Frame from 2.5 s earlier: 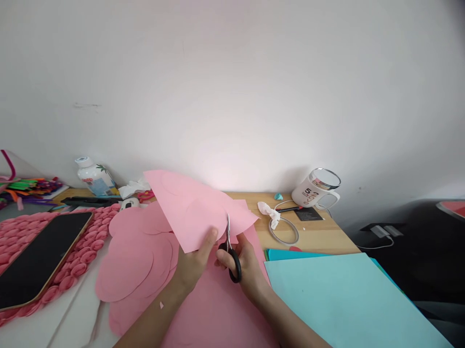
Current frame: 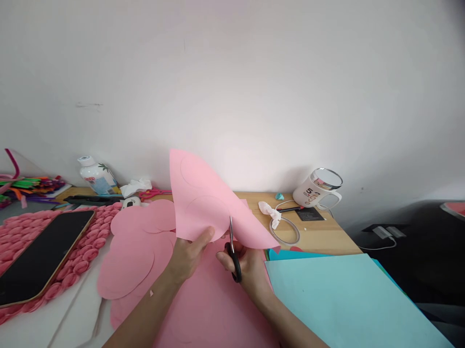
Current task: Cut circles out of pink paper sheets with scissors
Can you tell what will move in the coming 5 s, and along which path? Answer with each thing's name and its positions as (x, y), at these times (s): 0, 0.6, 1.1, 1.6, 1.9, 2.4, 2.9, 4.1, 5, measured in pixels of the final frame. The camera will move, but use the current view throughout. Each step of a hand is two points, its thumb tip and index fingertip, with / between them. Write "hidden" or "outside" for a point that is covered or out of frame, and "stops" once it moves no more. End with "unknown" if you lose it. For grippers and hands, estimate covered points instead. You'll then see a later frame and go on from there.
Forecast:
pink paper sheet with traced circles: (209, 203) (213, 205) (217, 207) (222, 210) (222, 210) (223, 211) (224, 210) (229, 214) (250, 217)
left hand: (215, 225)/(217, 218) (216, 227)/(213, 240) (220, 231)/(218, 240) (218, 233)/(213, 247) (218, 232)/(214, 247) (217, 232)/(213, 247) (217, 231)/(211, 243) (220, 231)/(217, 241) (220, 232)/(217, 243)
right hand: (214, 253)/(230, 253) (211, 257)/(213, 251) (217, 252)/(219, 254) (217, 253)/(217, 255) (217, 252)/(217, 255) (218, 252)/(216, 257) (216, 252)/(222, 255) (212, 254)/(217, 252) (212, 255)/(222, 253)

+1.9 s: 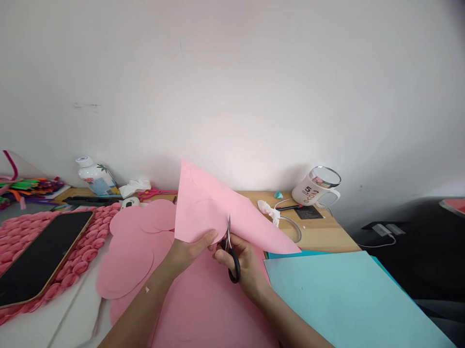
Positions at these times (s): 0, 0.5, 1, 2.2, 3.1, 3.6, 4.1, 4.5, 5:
pink paper sheet with traced circles: (220, 209) (221, 210) (222, 209) (227, 213) (248, 216) (242, 218) stops

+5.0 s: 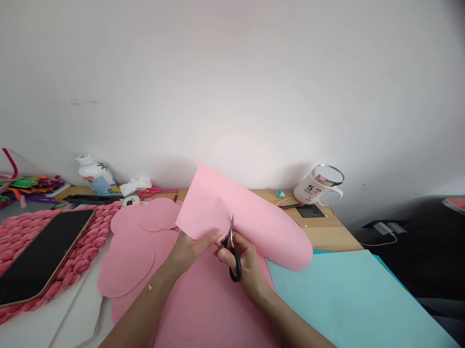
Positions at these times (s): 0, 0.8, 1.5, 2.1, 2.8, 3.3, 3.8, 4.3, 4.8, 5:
pink paper sheet with traced circles: (246, 214) (244, 214) (246, 214) (246, 214) (247, 215) (262, 209) (244, 221) (249, 213) stops
left hand: (221, 231)/(220, 238) (218, 228)/(218, 231) (219, 233)/(220, 232) (220, 233)/(218, 234) (218, 232)/(215, 235) (216, 224)/(214, 235) (223, 232)/(222, 227) stops
right hand: (215, 252)/(222, 249) (214, 251)/(220, 251) (214, 258)/(225, 253) (214, 253)/(222, 252) (215, 253)/(220, 255) (220, 244)/(223, 246) (215, 251)/(219, 248) stops

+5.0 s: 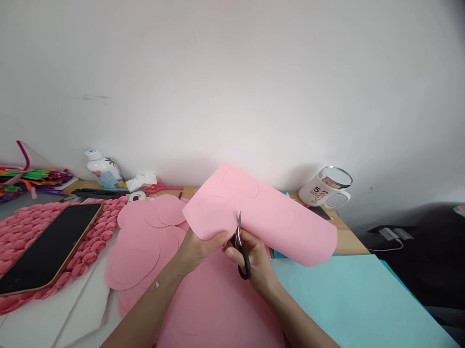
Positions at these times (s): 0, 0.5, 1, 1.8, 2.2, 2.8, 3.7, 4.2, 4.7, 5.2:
pink paper sheet with traced circles: (260, 211) (260, 211) (264, 211) (272, 211) (271, 211) (271, 213) (270, 219) (272, 223) stops
left hand: (229, 231)/(229, 228) (228, 230)/(228, 228) (223, 230)/(219, 231) (229, 232)/(229, 229) (229, 233)/(230, 230) (226, 233)/(221, 236) (229, 231)/(229, 228) (230, 232)/(232, 224) (229, 232)/(231, 227) (227, 231)/(230, 234)
right hand: (223, 251)/(227, 248) (223, 251)/(228, 249) (222, 248)/(230, 255) (223, 252)/(225, 248) (223, 251)/(224, 251) (222, 249)/(232, 257) (221, 253)/(227, 251) (223, 252)/(226, 250) (223, 250)/(227, 251) (223, 249)/(233, 255)

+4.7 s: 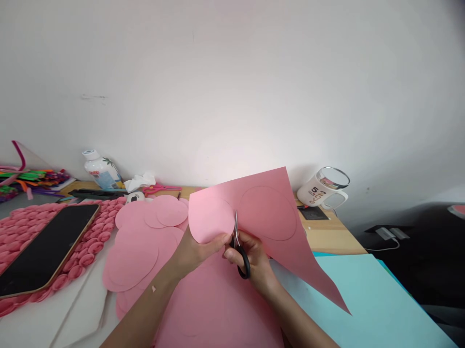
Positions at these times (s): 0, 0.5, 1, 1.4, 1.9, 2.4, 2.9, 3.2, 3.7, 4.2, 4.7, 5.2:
pink paper sheet with traced circles: (270, 225) (268, 225) (240, 201) (201, 168) (176, 211) (210, 214) (213, 203) (215, 212) (224, 208) (284, 139) (213, 242) (225, 230)
black-handled scissors: (238, 245) (238, 244) (237, 227) (212, 211) (221, 239) (234, 234) (243, 226) (240, 231) (255, 232) hidden (215, 222) (235, 234)
left hand: (228, 233)/(229, 228) (226, 231)/(228, 234) (219, 223)/(215, 233) (181, 203)/(184, 217) (200, 197)/(192, 227) (215, 208)/(210, 225) (226, 207)/(222, 223) (225, 210)/(220, 222) (233, 203)/(233, 212) (239, 153)/(222, 226) (199, 198)/(193, 209) (215, 212)/(213, 225)
right hand: (221, 251)/(226, 251) (222, 250)/(232, 256) (223, 242)/(227, 234) (198, 228)/(203, 232) (210, 243)/(203, 248) (223, 232)/(221, 241) (230, 230)/(231, 237) (229, 232)/(227, 238) (244, 233)/(237, 235) unknown

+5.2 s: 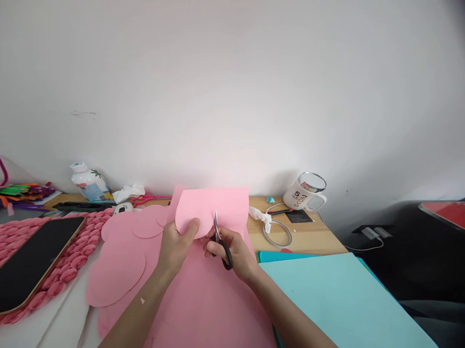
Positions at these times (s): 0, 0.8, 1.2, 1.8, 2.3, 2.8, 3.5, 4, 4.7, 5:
pink paper sheet with traced circles: (211, 237) (224, 237) (223, 234) (222, 233) (223, 233) (223, 235) (224, 234) stops
left hand: (201, 220)/(200, 233) (207, 230)/(204, 245) (206, 230)/(201, 250) (208, 231)/(203, 254) (207, 231)/(199, 254) (208, 230)/(203, 248) (208, 233)/(198, 248) (205, 235)/(194, 251) stops
right hand: (206, 245)/(206, 242) (213, 255)/(206, 256) (210, 257)/(209, 255) (205, 258)/(210, 254) (208, 256)/(210, 255) (208, 254)/(213, 257) (206, 254)/(216, 258) stops

